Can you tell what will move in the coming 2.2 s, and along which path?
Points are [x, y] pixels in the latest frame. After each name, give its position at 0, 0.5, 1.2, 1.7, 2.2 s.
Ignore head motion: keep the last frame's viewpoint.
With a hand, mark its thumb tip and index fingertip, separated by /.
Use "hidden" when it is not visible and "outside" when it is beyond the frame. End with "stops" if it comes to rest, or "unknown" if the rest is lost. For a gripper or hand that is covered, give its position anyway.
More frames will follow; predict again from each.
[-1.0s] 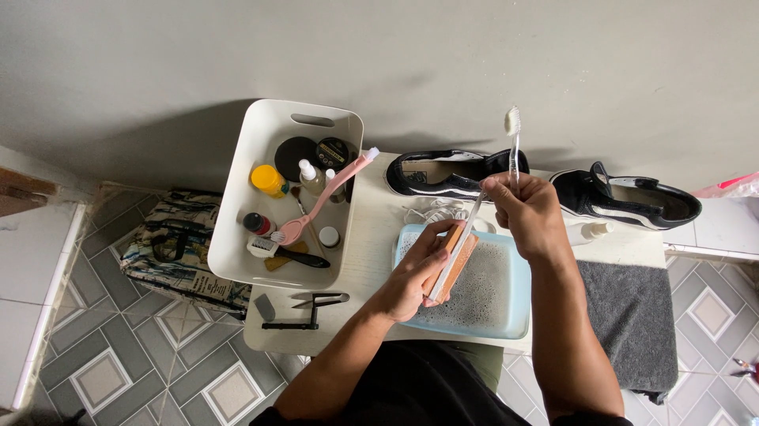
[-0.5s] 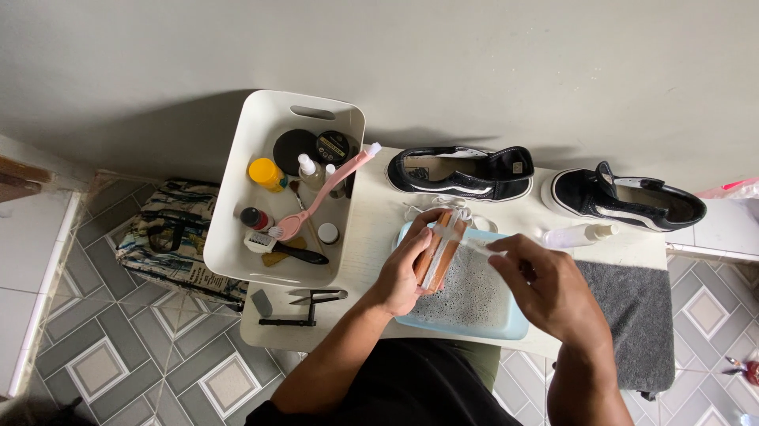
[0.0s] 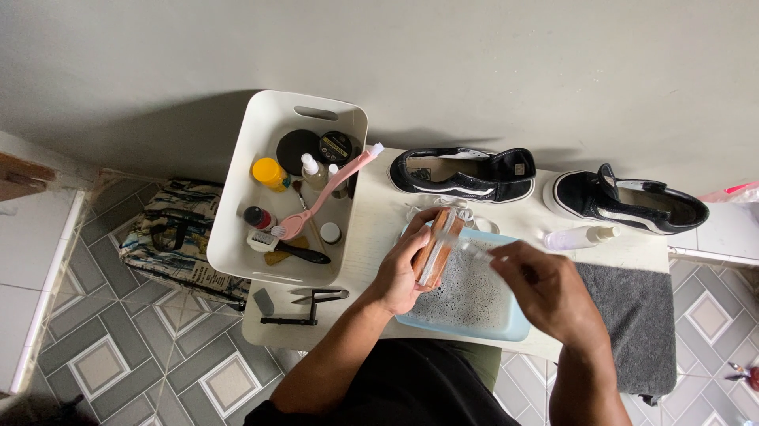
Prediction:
clear-handled toothbrush: [477, 250] [470, 270] [466, 272] [483, 185] [521, 150]
orange-brown wooden brush block: [436, 250] [439, 250] [439, 250] [445, 258] [447, 270]
white shoelace: [441, 241] [443, 242] [442, 241] [451, 248] [457, 247]
left hand: [429, 227]/[446, 214] [429, 226]/[449, 214] [428, 229]/[445, 209] [437, 238]/[454, 215] [445, 253]/[461, 224]
right hand: [495, 267]/[486, 263] [489, 280]/[477, 275] [479, 281]/[463, 282] [467, 211]/[470, 230] [491, 175]/[490, 187]

